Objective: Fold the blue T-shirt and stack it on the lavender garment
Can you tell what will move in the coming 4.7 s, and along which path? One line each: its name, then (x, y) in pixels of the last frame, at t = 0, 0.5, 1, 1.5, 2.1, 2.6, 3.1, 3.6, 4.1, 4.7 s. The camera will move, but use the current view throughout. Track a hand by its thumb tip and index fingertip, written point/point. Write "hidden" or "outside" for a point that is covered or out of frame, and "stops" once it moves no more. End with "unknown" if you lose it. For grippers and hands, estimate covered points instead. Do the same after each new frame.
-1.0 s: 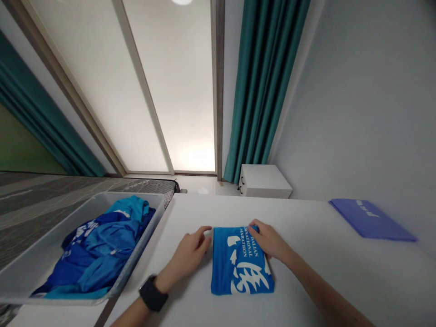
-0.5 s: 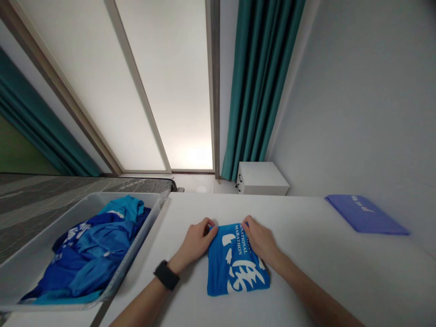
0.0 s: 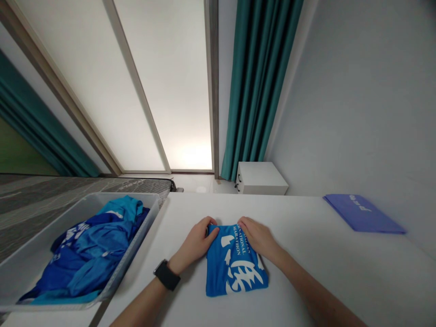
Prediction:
blue T-shirt with white marathon print: (235, 260) (233, 256) (231, 253) (230, 253) (233, 255) (236, 255) (243, 257) stops
left hand: (218, 228)/(218, 227) (217, 224)/(217, 229) (217, 219)/(217, 224) (226, 254)/(230, 231) (214, 229)/(218, 222) (210, 237)/(207, 242) (221, 267)/(215, 269) (238, 281)/(238, 274) (243, 281)/(240, 274) (241, 280)/(242, 273)
right hand: (241, 222)/(240, 230) (244, 227)/(238, 221) (225, 261)/(225, 234) unknown

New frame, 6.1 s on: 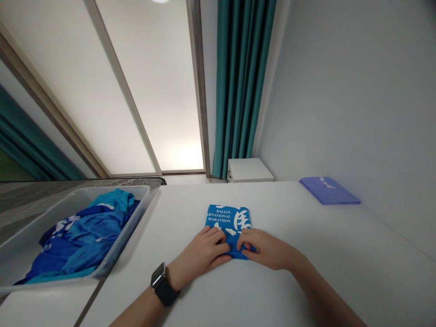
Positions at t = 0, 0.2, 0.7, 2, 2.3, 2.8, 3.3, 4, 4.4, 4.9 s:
left hand: (228, 253)/(228, 250) (215, 234)/(224, 224) (217, 243)/(224, 223) (210, 202)/(213, 207) (211, 205)/(212, 210) (206, 210)/(211, 211) (206, 212)/(208, 218) (209, 209)/(209, 215) (208, 210)/(206, 217) (206, 210)/(204, 220)
right hand: (246, 248)/(240, 252) (248, 225)/(239, 226) (231, 243)/(228, 222) (245, 223)/(241, 209) (246, 222)/(241, 210) (243, 223)/(238, 210) (224, 239)/(216, 222) (227, 223)/(228, 209) (228, 224)/(230, 209) (244, 212)/(238, 207)

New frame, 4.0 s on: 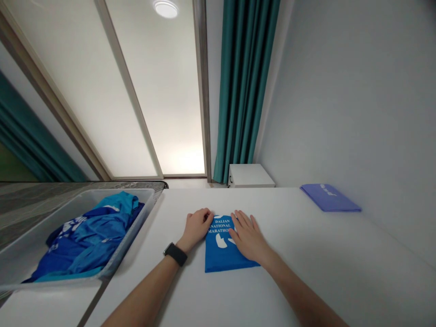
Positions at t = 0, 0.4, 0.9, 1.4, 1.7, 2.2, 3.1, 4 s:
left hand: (212, 213)/(212, 219) (211, 214)/(209, 221) (209, 214)/(207, 224) (212, 217)/(214, 219) (213, 216)/(213, 221) (214, 218)/(211, 224) (208, 221)/(210, 224) (203, 228)/(209, 233)
right hand: (230, 228)/(230, 214) (230, 229)/(233, 214) (246, 217)/(240, 212) (250, 214)/(244, 216) (248, 215)/(240, 217) (243, 214)/(245, 223) (244, 215)/(242, 219) (212, 220)/(210, 226)

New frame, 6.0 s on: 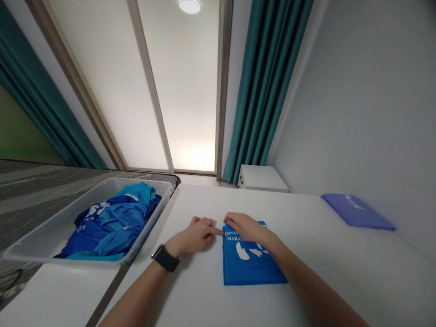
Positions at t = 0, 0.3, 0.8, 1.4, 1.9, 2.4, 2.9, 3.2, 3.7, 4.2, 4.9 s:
left hand: (210, 237)/(224, 237) (210, 237)/(223, 237) (215, 235)/(222, 237) (214, 235)/(225, 233) (213, 234)/(224, 233) (220, 224)/(223, 222) (228, 223)/(232, 214) (230, 226)/(235, 224) (252, 260)/(252, 231) (251, 272)/(249, 235) (228, 230)/(233, 220)
right hand: (227, 222)/(223, 225) (227, 224)/(222, 226) (228, 220)/(221, 220) (228, 220)/(221, 221) (228, 222)/(220, 223) (230, 218)/(223, 215) (258, 220)/(251, 221) (258, 223)/(251, 221) (251, 233)/(245, 219) (245, 243)/(243, 223) (261, 226)/(256, 224)

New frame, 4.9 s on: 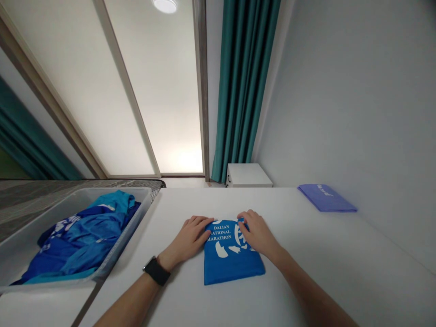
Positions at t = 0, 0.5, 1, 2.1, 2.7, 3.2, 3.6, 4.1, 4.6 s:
blue T-shirt with white marathon print: (232, 251) (231, 252) (230, 250) (226, 250) (225, 248) (230, 239) (229, 238) (237, 242) (238, 242)
left hand: (210, 231)/(215, 220) (207, 229)/(212, 222) (205, 231)/(211, 221) (209, 283)/(215, 259) (210, 287)/(222, 269) (207, 263)/(216, 251) (202, 247)/(208, 241) (206, 241)/(212, 239) (209, 223)/(216, 220)
right hand: (241, 222)/(238, 221) (267, 271)/(255, 262) (262, 270)/(259, 268) (254, 271)/(254, 266) (256, 262)/(253, 263) (257, 225)/(250, 225) (252, 219)/(247, 219) (228, 256)/(220, 237) (220, 267)/(212, 241)

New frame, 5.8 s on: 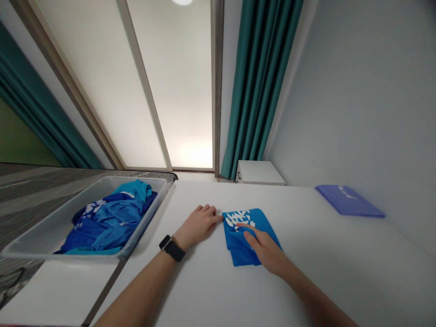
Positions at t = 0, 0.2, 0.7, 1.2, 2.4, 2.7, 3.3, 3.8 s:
left hand: (215, 223)/(224, 220) (214, 221)/(222, 217) (217, 218)/(221, 217) (228, 248)/(231, 253) (221, 215)/(227, 213) (222, 215)/(231, 214) (222, 212)/(229, 210) (227, 212)/(230, 211)
right hand: (244, 230)/(236, 225) (238, 250)/(229, 234) (238, 255)/(228, 236) (239, 253)/(229, 236) (241, 256)/(224, 238) (242, 253)/(223, 241) (234, 267)/(222, 248) (249, 237)/(246, 219)

